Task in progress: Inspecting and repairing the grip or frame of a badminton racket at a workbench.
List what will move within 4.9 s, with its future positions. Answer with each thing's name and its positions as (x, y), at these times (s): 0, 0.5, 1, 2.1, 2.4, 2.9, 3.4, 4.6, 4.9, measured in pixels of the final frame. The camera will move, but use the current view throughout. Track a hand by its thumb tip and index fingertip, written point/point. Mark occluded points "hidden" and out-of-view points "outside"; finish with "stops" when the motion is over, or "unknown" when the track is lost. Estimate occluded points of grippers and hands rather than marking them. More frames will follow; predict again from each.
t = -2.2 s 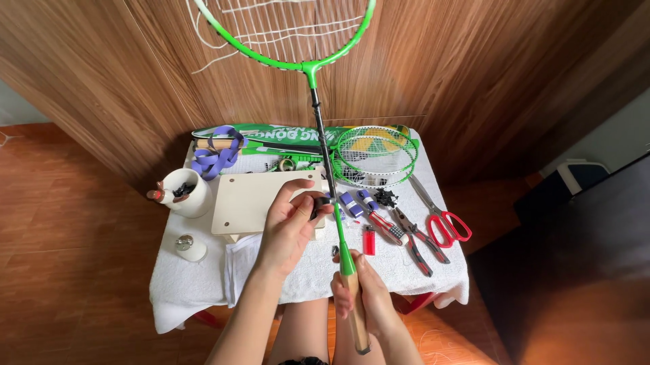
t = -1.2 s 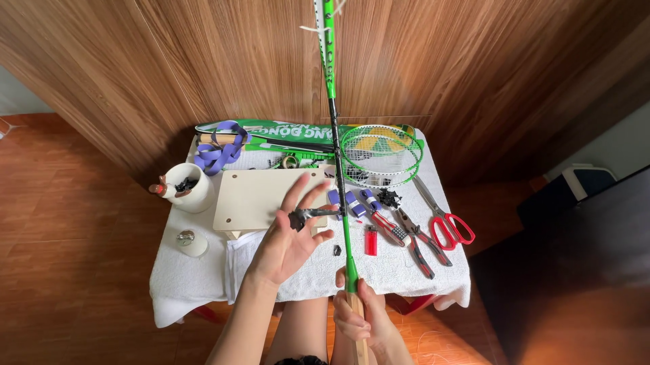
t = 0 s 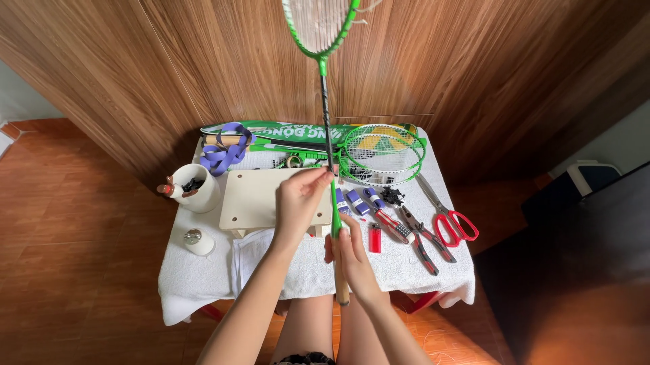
green badminton racket with loose strings: (324, 91) (299, 79) (332, 79) (324, 105) (335, 97) (369, 140) (383, 135) (267, 93) (325, 109)
strip of black tape: (327, 170) hidden hidden (318, 183) (322, 192) (329, 211) (338, 206) (368, 209) (355, 235)
left hand: (331, 176)/(335, 165) (307, 146)/(305, 147) (328, 160)/(324, 159) (329, 211)/(335, 212) (292, 209)/(299, 222) (302, 239)/(307, 248) (314, 221)/(316, 233) (254, 201)/(262, 212) (285, 224)/(288, 229)
right hand: (339, 233)/(329, 218) (323, 211)/(320, 202) (331, 211)/(331, 200) (340, 235)/(336, 220) (366, 192)/(356, 178) (333, 205)/(331, 206) (343, 198)/(344, 200) (375, 199)/(371, 196) (354, 220)/(348, 217)

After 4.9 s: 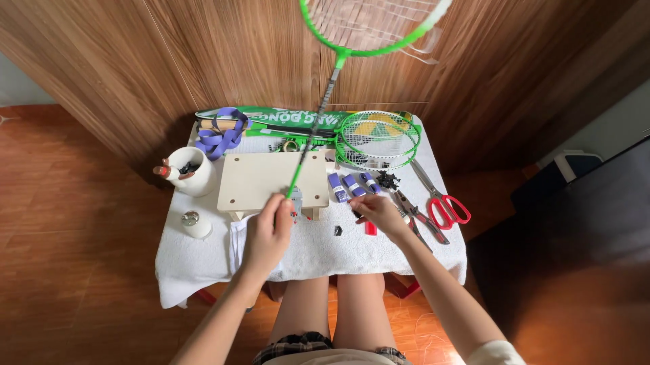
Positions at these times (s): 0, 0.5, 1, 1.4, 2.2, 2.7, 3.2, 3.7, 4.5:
green badminton racket with loose strings: (330, 89) (378, 97) (363, 92) (386, 99) (393, 101) (381, 98) (392, 104) (373, 95) (346, 103)
strip of black tape: (359, 216) (344, 227) stops
left hand: (288, 206)/(291, 211) (308, 227)/(311, 228) (316, 231)/(325, 239) (333, 231)/(332, 229) (336, 230)/(335, 229) (329, 232)/(339, 243) (333, 234)/(336, 242) (315, 235)/(310, 262) (307, 226)/(311, 246)
right hand: (354, 204)/(348, 201) (348, 223)/(343, 218) (363, 191)/(362, 188) (347, 190)/(340, 186) (362, 187)/(355, 190) (360, 187)/(353, 188) (358, 191)/(351, 190) (385, 181)/(370, 179) (354, 231)/(356, 231)

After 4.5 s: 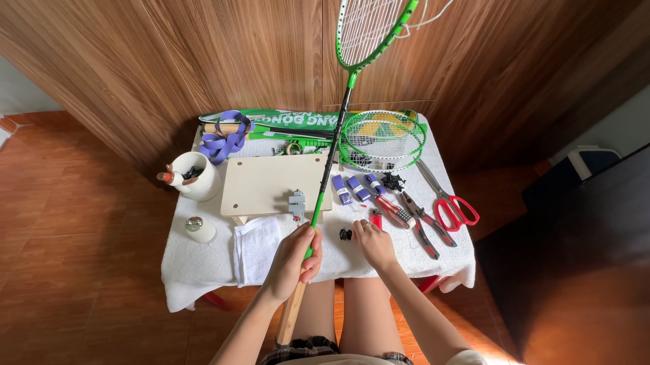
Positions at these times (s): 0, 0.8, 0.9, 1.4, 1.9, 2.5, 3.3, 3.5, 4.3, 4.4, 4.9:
green badminton racket with loose strings: (345, 103) (344, 104) (345, 104) (385, 104) (385, 103) (359, 95) (360, 93) (355, 93) (349, 97) (346, 97) (357, 96)
left hand: (309, 229)/(314, 250) (309, 229)/(315, 249) (310, 228)/(315, 247) (336, 234)/(341, 239) (326, 202)/(302, 187) (349, 184)/(344, 175) (349, 190)/(342, 178) (348, 189)/(342, 179) (351, 194)/(342, 189) (352, 192)/(342, 189) (346, 186)/(344, 184)
right hand: (358, 232)/(360, 231) (361, 254)/(345, 236) (362, 254)/(345, 235) (361, 208)/(352, 200) (345, 205)/(340, 208) (336, 205)/(345, 185) (344, 203)/(342, 196) (343, 201)/(335, 195) (348, 205)/(345, 200) (349, 206)/(345, 204) (354, 206)/(343, 216)

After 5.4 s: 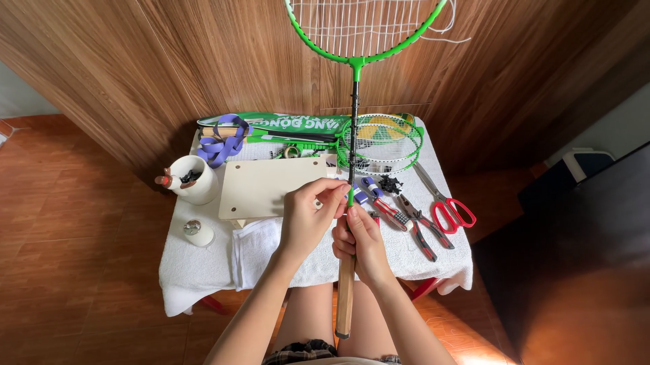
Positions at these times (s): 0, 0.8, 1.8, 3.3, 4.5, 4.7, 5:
green badminton racket with loose strings: (355, 99) (342, 103) (401, 105) (392, 107) (378, 106) (373, 108) (362, 110)
left hand: (346, 190)/(347, 187) (343, 187)/(342, 190) (336, 223)/(332, 223) (340, 263)/(340, 250) (371, 200)/(368, 184) (368, 200)/(364, 184) (363, 198)/(361, 187)
right hand: (354, 209)/(340, 217) (356, 214)/(345, 215) (382, 210)/(367, 216) (383, 209)/(366, 215) (362, 217)/(366, 213) stops

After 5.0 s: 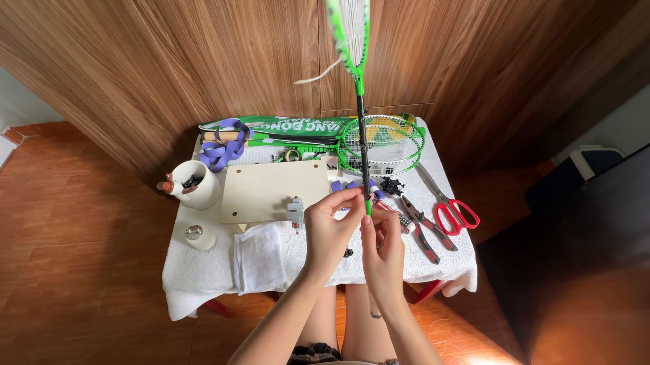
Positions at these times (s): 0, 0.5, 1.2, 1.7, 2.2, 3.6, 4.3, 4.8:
green badminton racket with loose strings: (362, 112) (351, 116) (334, 123) (315, 141) (308, 155) (322, 136) (335, 122) (344, 117)
left hand: (363, 201)/(362, 189) (366, 206)/(359, 191) (364, 204)/(363, 191) (366, 210)/(361, 209) (366, 209)/(366, 191) (357, 206)/(352, 191) (357, 207)/(351, 196) (360, 207)/(352, 188)
right hand: (364, 221)/(365, 216) (365, 222)/(370, 218) (365, 220)/(375, 221) (376, 223)/(379, 216) (376, 221)/(382, 216) (370, 219)/(379, 220) stops

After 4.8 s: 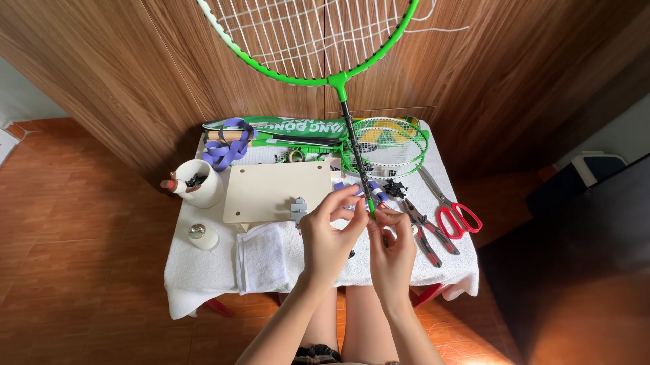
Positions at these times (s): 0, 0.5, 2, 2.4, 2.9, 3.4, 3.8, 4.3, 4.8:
green badminton racket with loose strings: (347, 118) (335, 126) (354, 112) (367, 106) (360, 114) (356, 118) (374, 112) (361, 119) (357, 124)
left hand: (363, 207)/(355, 189) (362, 209)/(356, 200) (356, 196)/(355, 193) (345, 193)/(354, 188) (361, 200)/(363, 195) (353, 202)/(358, 201) (354, 200)/(362, 198) (358, 200)/(365, 198) (359, 205)/(362, 203)
right hand: (371, 220)/(378, 220) (370, 223)/(379, 221) (362, 224)/(369, 222) (367, 224)/(367, 217) (365, 225)/(370, 219) (362, 228)/(365, 223) (370, 224)/(363, 223) (368, 226)/(370, 223) (366, 230)/(371, 226)

